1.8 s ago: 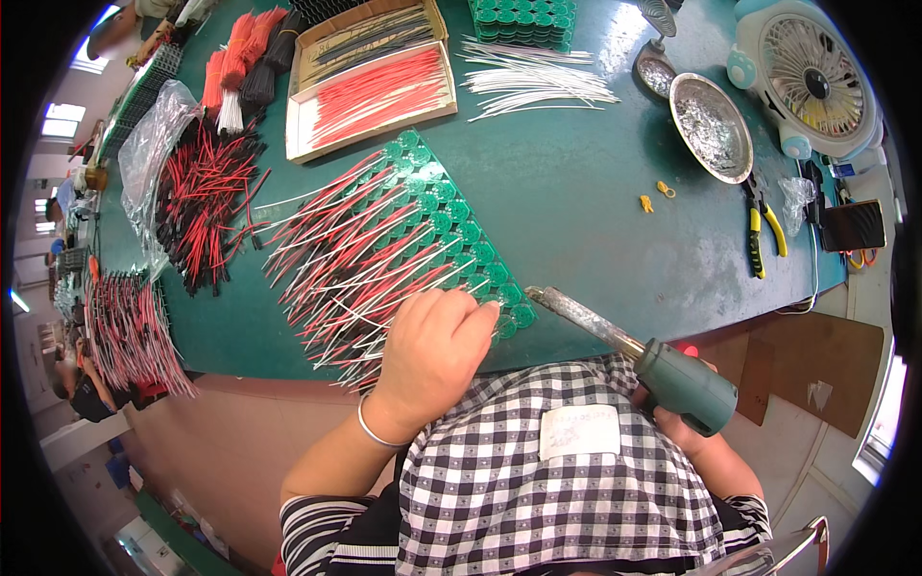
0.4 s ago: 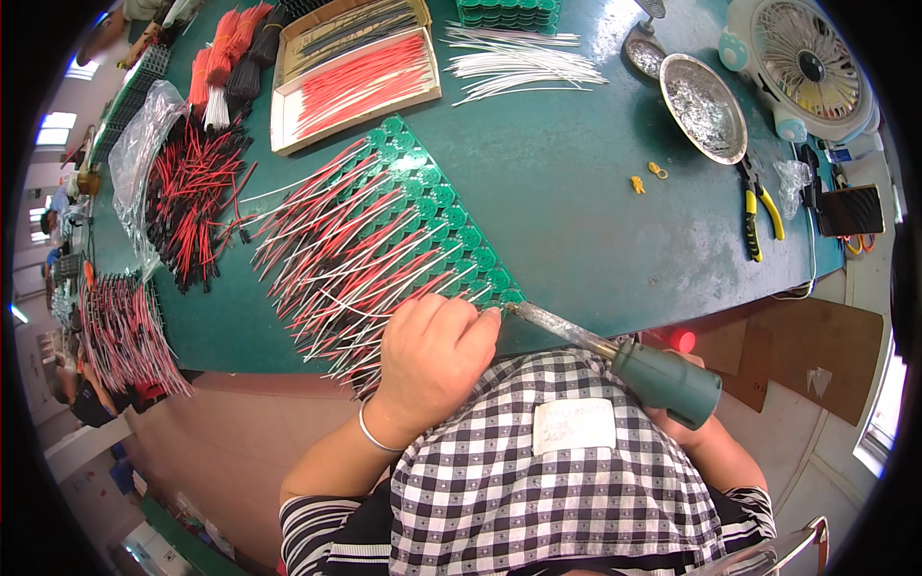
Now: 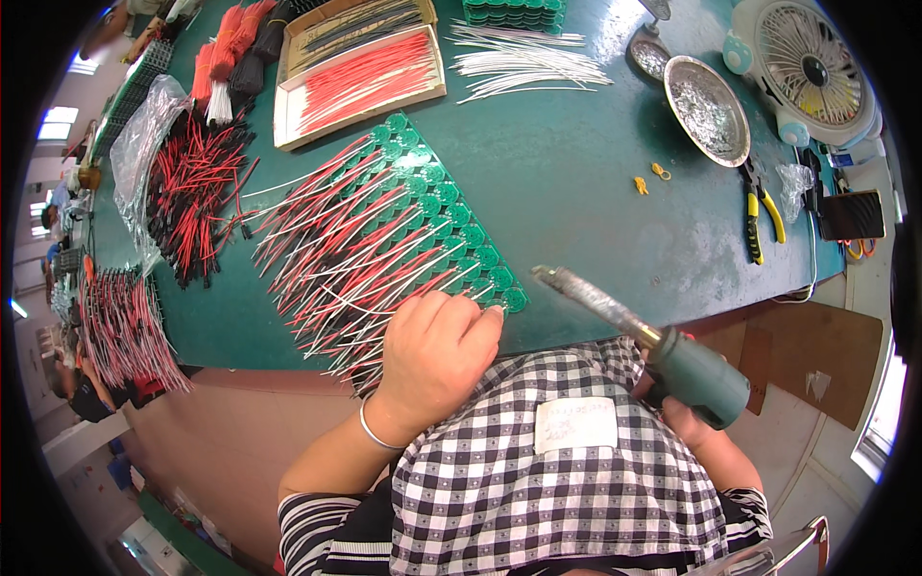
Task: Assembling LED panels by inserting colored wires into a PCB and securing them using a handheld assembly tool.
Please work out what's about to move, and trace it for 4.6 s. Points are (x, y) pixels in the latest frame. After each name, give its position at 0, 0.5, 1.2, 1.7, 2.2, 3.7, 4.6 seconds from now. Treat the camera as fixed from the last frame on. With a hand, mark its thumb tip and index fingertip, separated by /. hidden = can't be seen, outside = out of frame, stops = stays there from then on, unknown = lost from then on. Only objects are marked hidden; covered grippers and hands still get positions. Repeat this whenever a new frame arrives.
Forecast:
green soldering gun: (674, 354) (695, 267) (723, 121) (723, 119) (695, 100) (560, 166) (574, 160)
red and black connector wires: hidden hidden hidden (227, 230) (195, 249) (354, 141) (363, 145)
left hand: (481, 330)/(495, 314) (453, 316)/(455, 290) (109, 192)/(118, 189) (225, 237)/(218, 221) (196, 256)/(185, 241) (336, 188)/(342, 149) (343, 192)/(348, 153)
right hand: (652, 394)/(642, 376) (687, 331)/(664, 280) (736, 200)/(703, 150) (741, 207)/(703, 160) (725, 186)/(685, 137) (577, 235)/(553, 184) (590, 238)/(566, 206)

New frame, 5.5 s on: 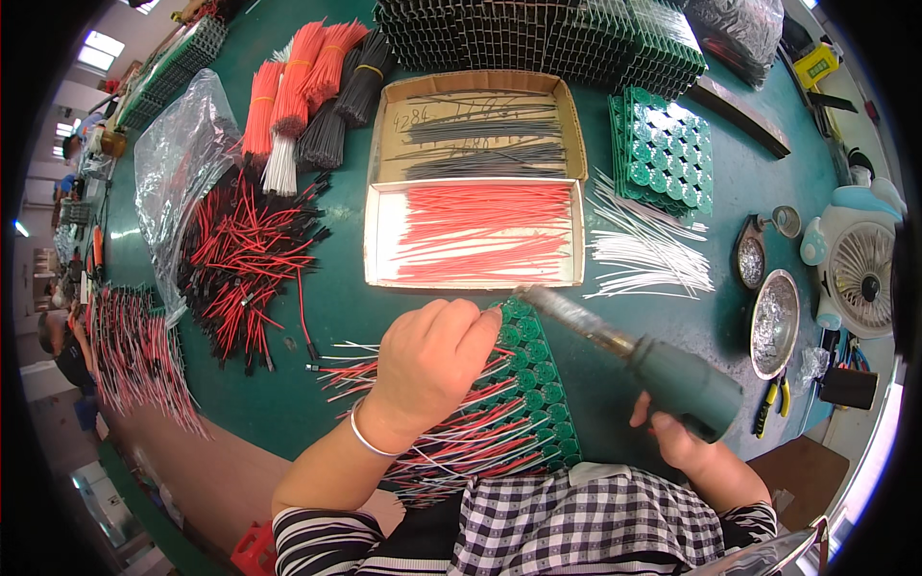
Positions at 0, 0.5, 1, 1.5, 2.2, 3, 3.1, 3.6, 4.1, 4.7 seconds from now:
green soldering gun: (653, 361) (690, 356) (655, 387) (639, 390) (641, 388) (641, 388) (640, 387) (708, 364) (710, 352) (712, 349)
red and black connector wires: (498, 305) (488, 308) (478, 311) (479, 311) (479, 312) (482, 310) (482, 310) (471, 313) (460, 317) (460, 317)
red and black connector wires: hidden hidden hidden hidden hidden hidden hidden hidden (313, 266) (256, 237)
left hand: (477, 338)/(491, 315) (488, 344)/(496, 313) (486, 355)/(502, 336) (487, 353)/(500, 337) (487, 353)/(500, 339) (487, 338)/(492, 341) (488, 338)/(494, 341) (499, 342)/(496, 335) (321, 271)/(305, 279) (261, 248)/(259, 233)
right hand: (642, 423)/(636, 386) (686, 418)/(678, 361) (644, 436)/(636, 403) (630, 438)/(622, 418) (629, 441)/(626, 414) (634, 435)/(626, 408) (634, 436)/(628, 407) (688, 426)/(687, 365) (693, 414)/(688, 362) (697, 408)/(690, 358)

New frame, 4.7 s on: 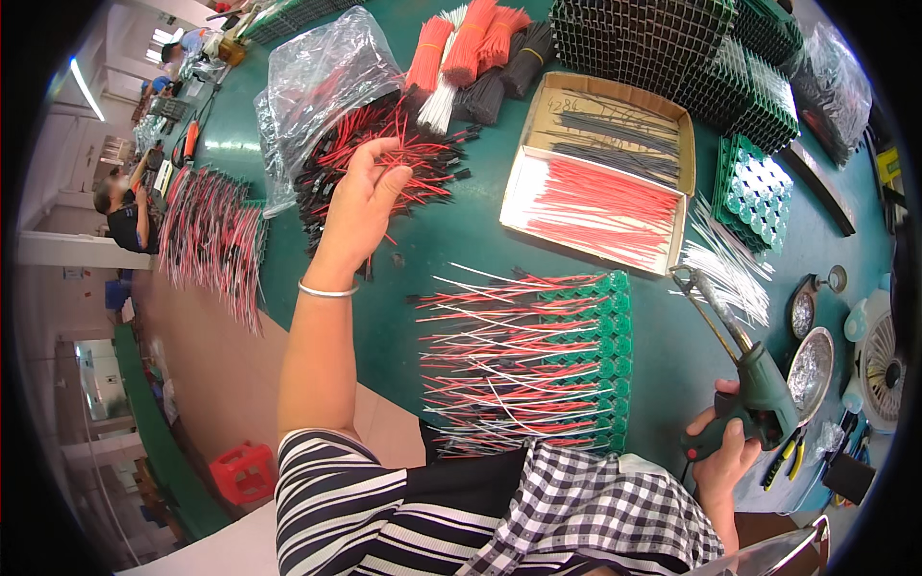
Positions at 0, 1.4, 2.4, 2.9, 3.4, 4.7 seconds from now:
green soldering gun: (759, 373) (736, 397) (689, 417) (700, 422) (688, 419) (697, 438)
red and black connector wires: (393, 157) (585, 309) (601, 325) (601, 325) (601, 323) (593, 325)
left hand: (397, 167)/(396, 156) (564, 316)/(573, 313) (573, 342)/(594, 330) (574, 338)/(594, 330) (575, 332)/(590, 332) (571, 351)/(587, 344)
right hand: (738, 421)/(737, 381) (719, 450)/(722, 401) (671, 458)/(676, 422) (678, 456)/(678, 436) (668, 459)/(668, 440) (675, 477)/(676, 449)

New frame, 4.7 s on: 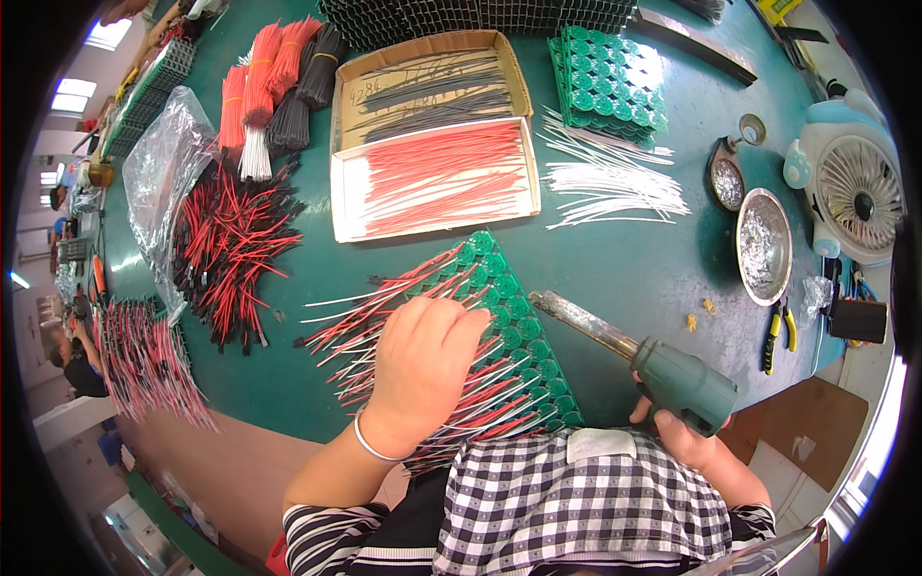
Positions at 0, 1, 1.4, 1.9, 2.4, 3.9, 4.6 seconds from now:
green soldering gun: (658, 363) (632, 372) (648, 366) (628, 367) (797, 373) (650, 351) (642, 353)
red and black connector wires: (480, 298) (488, 305) (487, 303) (487, 300) (483, 269) (496, 303) hidden
right hand: (652, 412)/(640, 383) (629, 421)/(619, 401) (641, 410)/(631, 393) (625, 423)/(617, 393) (759, 404)/(776, 370) (650, 412)/(640, 355) (646, 406)/(639, 352)

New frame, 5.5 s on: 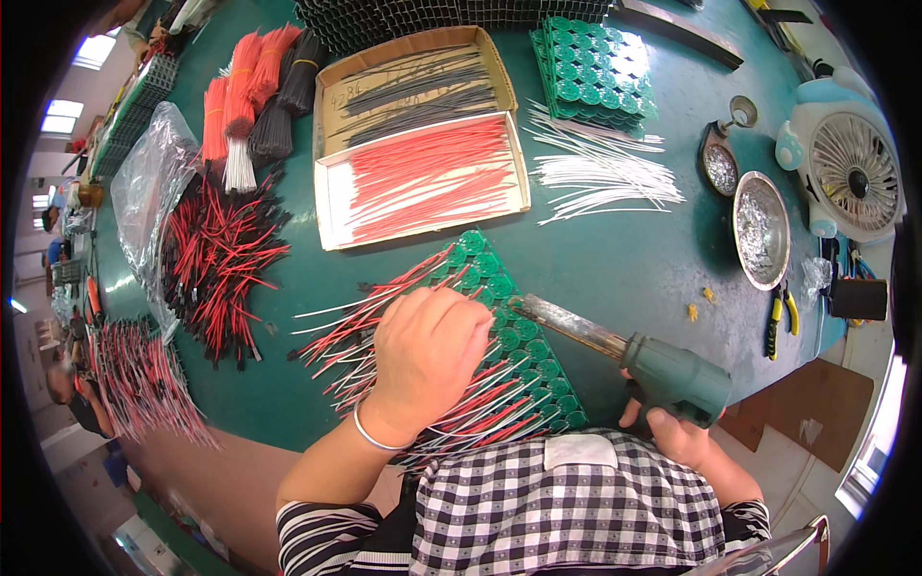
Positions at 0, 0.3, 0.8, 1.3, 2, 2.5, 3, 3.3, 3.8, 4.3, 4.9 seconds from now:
green soldering gun: (650, 360) (641, 363) (639, 365) (703, 334) (708, 337) (714, 321) (709, 310) (710, 312) (701, 321) (682, 379) (669, 386)
red and black connector wires: (493, 310) (492, 308) (496, 307) (468, 309) (425, 312) (425, 312) (425, 312) (425, 312) (425, 312) hidden hidden
red and black connector wires: hidden hidden hidden hidden (247, 226) (227, 205) (279, 213) (253, 205) (220, 209) (466, 334) (483, 323)
left hand: (478, 322)/(477, 320) (479, 322)/(478, 321) (480, 321)/(482, 319) (487, 323)/(483, 312) (264, 230)/(260, 220) (197, 195)/(203, 188) (280, 218)/(258, 222) (248, 217)/(237, 213) (193, 214)/(211, 208) (426, 366)/(448, 346) (459, 350)/(472, 332)
right hand: (646, 413)/(632, 371) (639, 414)/(627, 378) (638, 413)/(626, 387) (689, 400)/(677, 350) (693, 400)/(691, 344) (697, 383)/(698, 329) (696, 374)/(691, 325) (698, 377)/(694, 327) (696, 384)/(684, 336) (669, 430)/(657, 384) (662, 444)/(650, 394)

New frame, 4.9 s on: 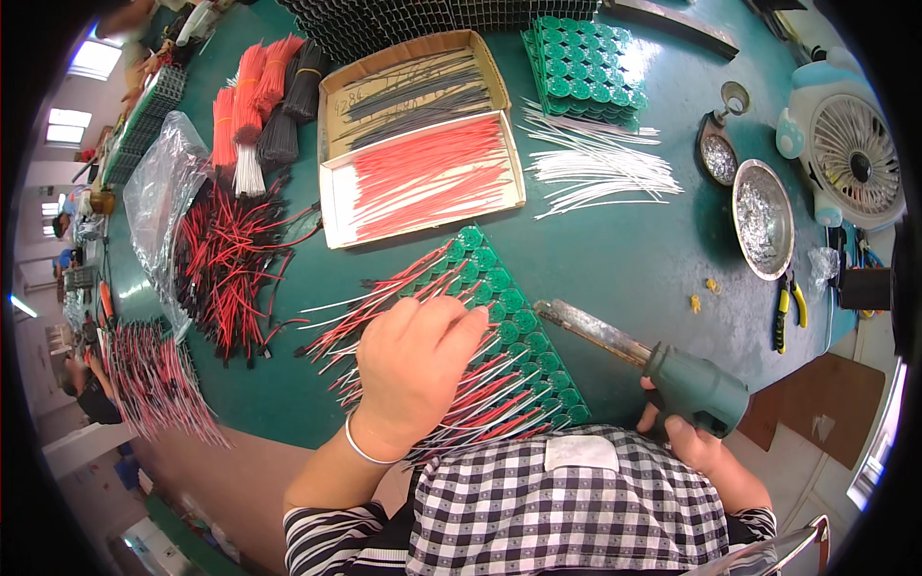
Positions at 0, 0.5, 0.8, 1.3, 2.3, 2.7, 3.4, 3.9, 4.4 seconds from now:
green soldering gun: (671, 369) (640, 364) (638, 362) (762, 334) (675, 356) (661, 375) (648, 377) (670, 380) (658, 380)
red and black connector wires: (488, 307) (499, 312) (501, 309) (501, 314) (501, 323) (510, 328) stops
left hand: (467, 333)/(478, 316) (477, 337)/(489, 315) (480, 337)/(492, 315) (473, 333)/(490, 315) (482, 346)/(495, 331) (497, 346)/(503, 337) stops
right hand: (665, 426)/(653, 376) (637, 421)/(627, 390) (636, 422)/(628, 395) (739, 387)/(744, 342) (662, 413)/(650, 370) (650, 418)/(639, 394) (642, 419)/(635, 395) (649, 417)/(641, 400) (647, 418)/(638, 403)

